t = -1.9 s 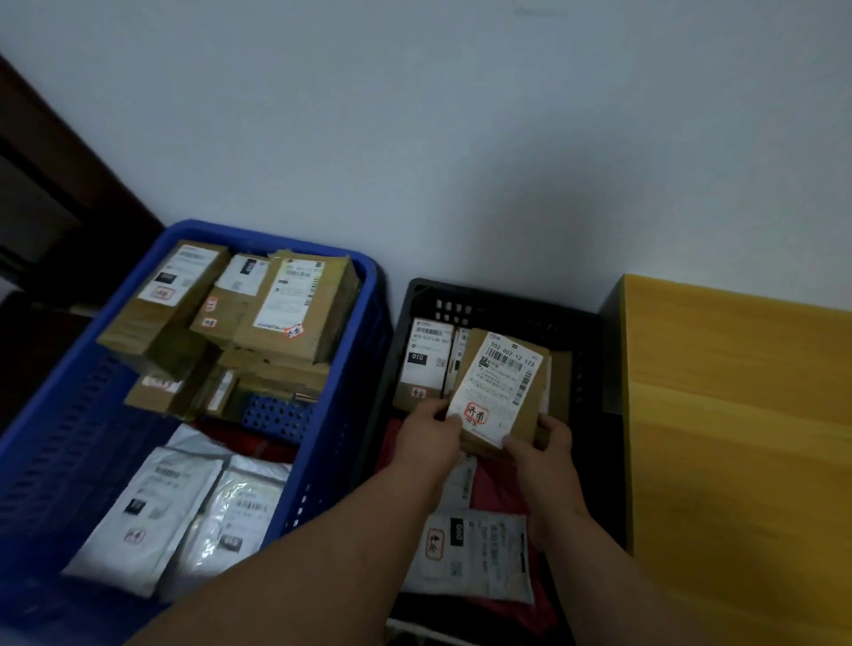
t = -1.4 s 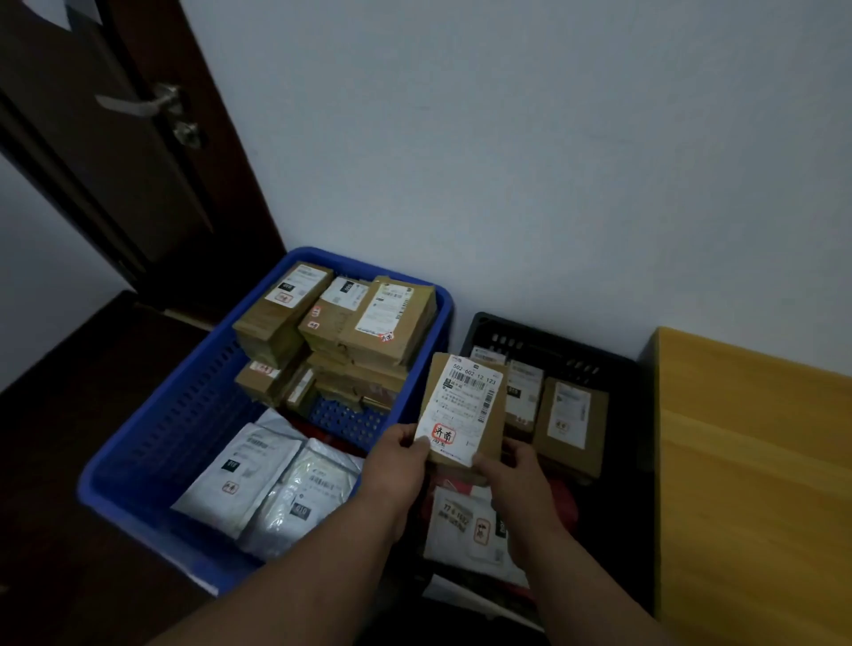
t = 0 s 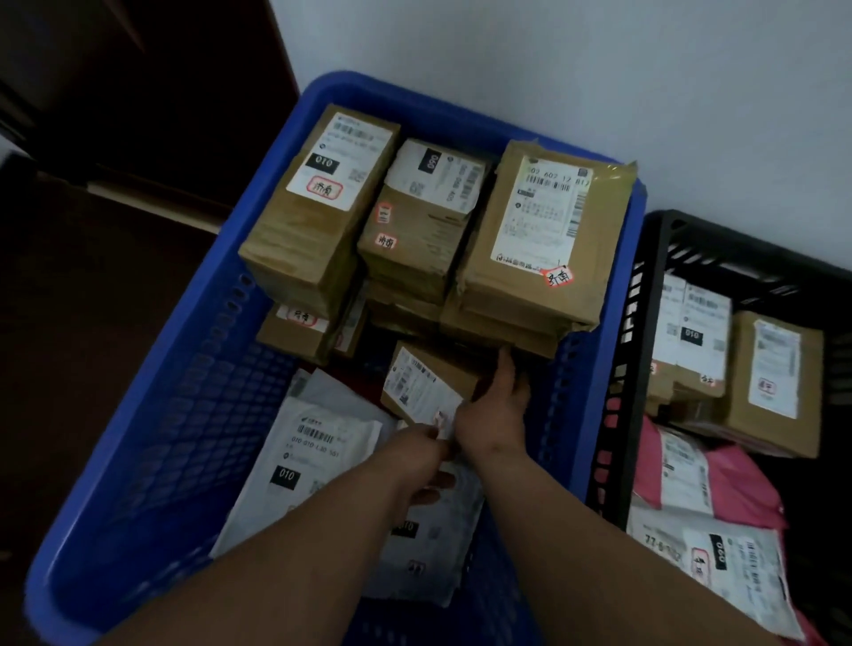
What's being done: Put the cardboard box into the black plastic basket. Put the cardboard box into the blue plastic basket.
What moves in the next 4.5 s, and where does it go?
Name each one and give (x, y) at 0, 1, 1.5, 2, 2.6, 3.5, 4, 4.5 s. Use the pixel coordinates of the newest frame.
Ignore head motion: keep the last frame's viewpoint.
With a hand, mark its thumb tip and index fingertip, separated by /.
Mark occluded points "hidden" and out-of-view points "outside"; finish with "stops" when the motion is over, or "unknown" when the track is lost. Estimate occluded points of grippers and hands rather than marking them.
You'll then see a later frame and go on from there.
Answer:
small cardboard box with large white label: (427, 388) (462, 388) (456, 387) (455, 385) (490, 432) hidden hidden hidden
left hand: (458, 438)/(460, 436) (431, 394)/(422, 378) (398, 414)/(390, 400) (394, 402)/(397, 382) (451, 425)/(447, 391) outside outside outside
right hand: (470, 406)/(504, 346) (433, 417)/(445, 377) (435, 424)/(444, 372) (438, 424)/(445, 385) (506, 468)/(497, 432) outside outside outside

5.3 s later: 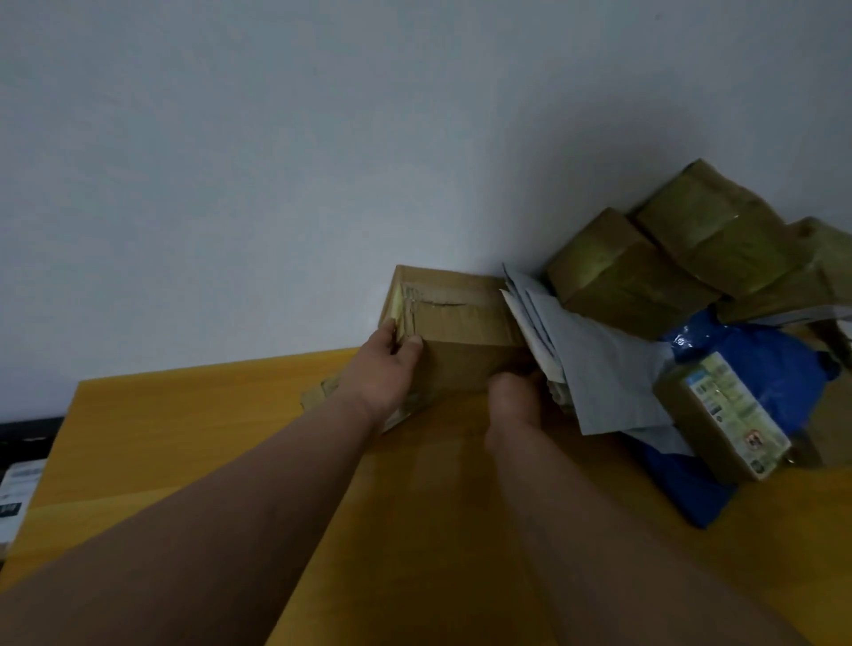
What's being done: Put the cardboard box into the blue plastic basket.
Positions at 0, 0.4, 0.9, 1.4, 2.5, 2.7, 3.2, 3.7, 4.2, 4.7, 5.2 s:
large cardboard box with white label and red corner sticker: (453, 326) (438, 333) (412, 346) (422, 347) (341, 470) (259, 530) outside outside outside outside outside
left hand: (413, 328)/(390, 313) (397, 344)/(390, 345) (338, 384)/(337, 360) (362, 328)/(345, 311) (270, 482)/(247, 444) (162, 606)/(190, 489) outside outside outside outside outside
right hand: (497, 390)/(500, 381) (449, 371)/(486, 354) (420, 390)/(444, 382) (408, 399)/(429, 339) (335, 547)/(355, 501) (240, 620)/(271, 548) outside/(155, 638) outside outside outside outside

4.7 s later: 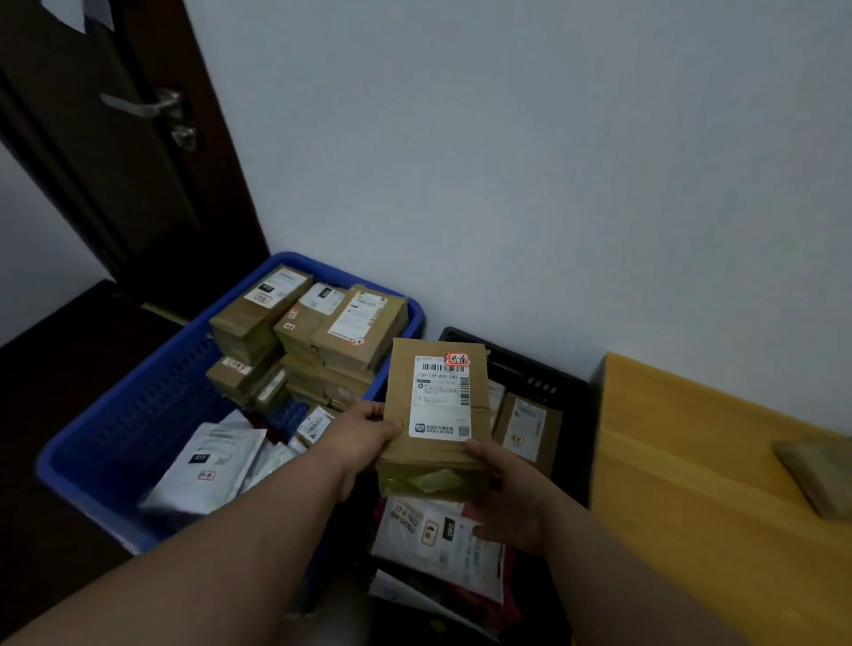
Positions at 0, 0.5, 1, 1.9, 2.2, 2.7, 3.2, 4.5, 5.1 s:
large cardboard box with white label and red corner sticker: (437, 413) (299, 352) (306, 289) (316, 298) (326, 300) (327, 301) (308, 291) hidden hidden
left hand: (399, 423)/(400, 413) (244, 349)/(250, 335) (239, 280)/(248, 272) (254, 280)/(262, 275) (271, 285)/(276, 268) (277, 298)/(279, 278) (272, 315)/(268, 288) outside outside/(847, 536)
right hand: (458, 451)/(458, 467) (297, 365)/(300, 383) (283, 299)/(286, 301) (301, 299)/(310, 304) (307, 306)/(331, 289) (306, 327)/(322, 294) (319, 342)/(329, 328) outside outside

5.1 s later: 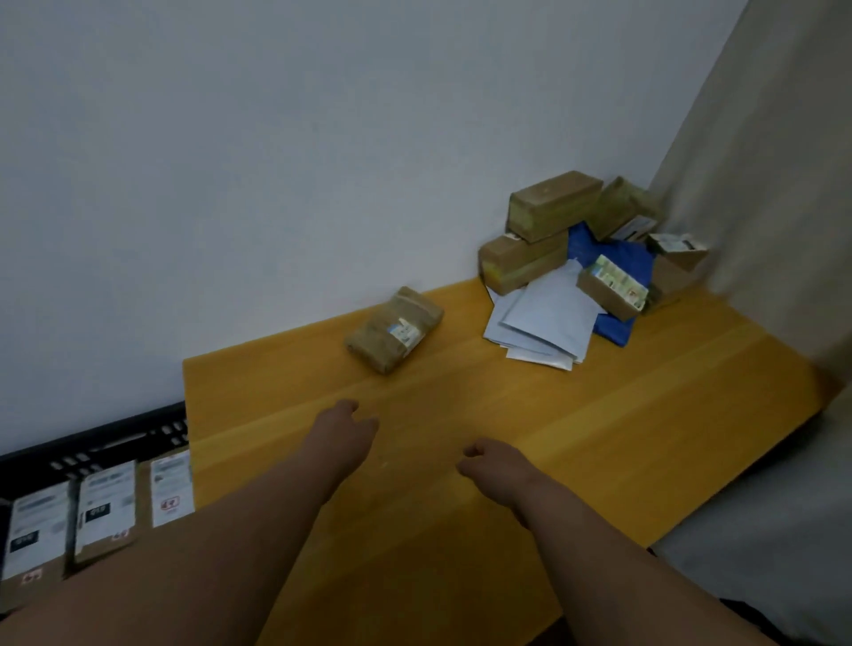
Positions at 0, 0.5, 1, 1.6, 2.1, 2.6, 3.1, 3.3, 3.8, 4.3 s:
flat taped cardboard box with 010 label: (395, 330) (395, 330) (395, 329) (401, 346) (375, 386) (366, 426) (305, 552) (184, 639) outside outside
left hand: (372, 410)/(350, 397) (369, 354)/(338, 353) (372, 345)/(374, 339) (337, 352)/(342, 352) (297, 417)/(290, 394) (286, 456)/(266, 429) (182, 577)/(198, 570) outside outside outside
right hand: (460, 457)/(466, 443) (431, 358)/(432, 350) (427, 319)/(432, 305) (459, 330)/(449, 333) (442, 375)/(433, 362) (437, 405)/(430, 393) (376, 547)/(355, 521) (262, 642)/(259, 609) outside outside

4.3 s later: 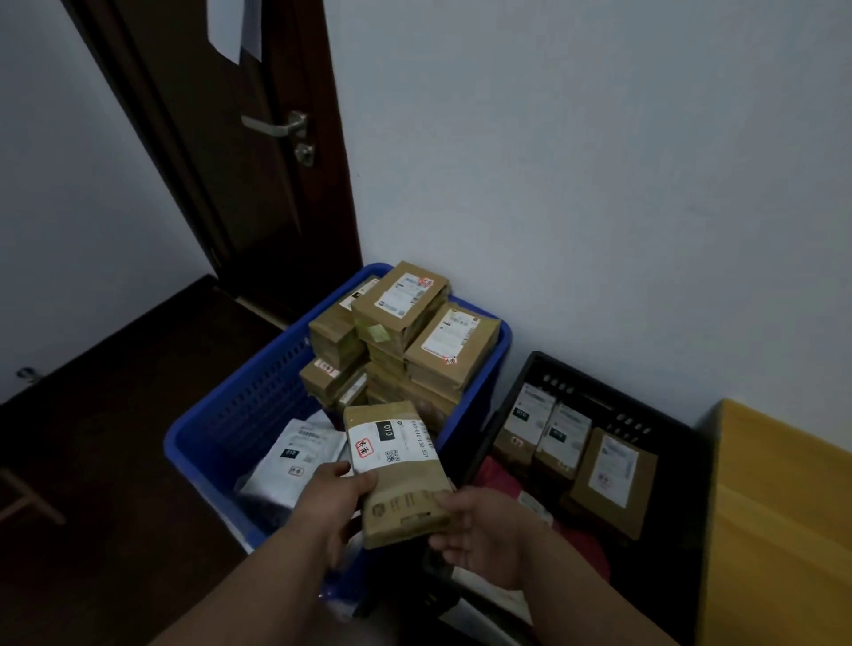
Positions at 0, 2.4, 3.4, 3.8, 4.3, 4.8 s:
flat taped cardboard box with 010 label: (397, 470) (401, 434) (393, 435) stops
left hand: (376, 480)/(361, 463) (372, 434)/(371, 432) (390, 436)/(386, 417) (464, 506)/(457, 475) outside outside
right hand: (433, 502)/(425, 506) (379, 444)/(402, 433) (405, 465)/(407, 460) (505, 554)/(504, 553) outside outside

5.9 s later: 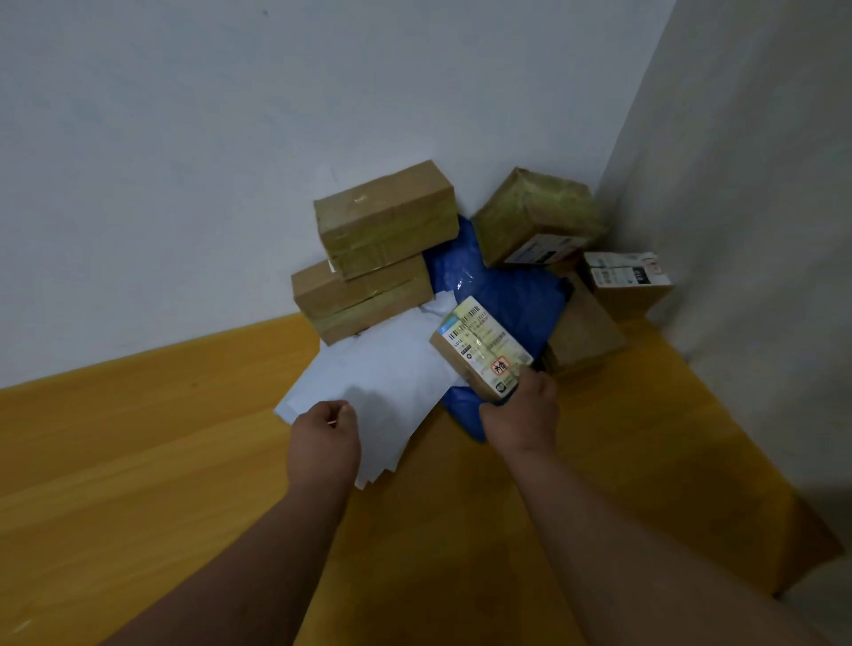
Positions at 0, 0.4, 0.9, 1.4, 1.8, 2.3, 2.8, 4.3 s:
small cardboard box with yellow-taped label: (481, 348) (473, 344) (396, 355) (55, 530) outside outside outside outside
left hand: (340, 401)/(346, 404) (350, 397)/(351, 396) (391, 378)/(369, 363) (2, 596)/(14, 533) outside outside outside outside
right hand: (488, 406)/(519, 368) (468, 392)/(517, 341) (372, 411)/(431, 353) (103, 543)/(111, 518) outside outside outside outside

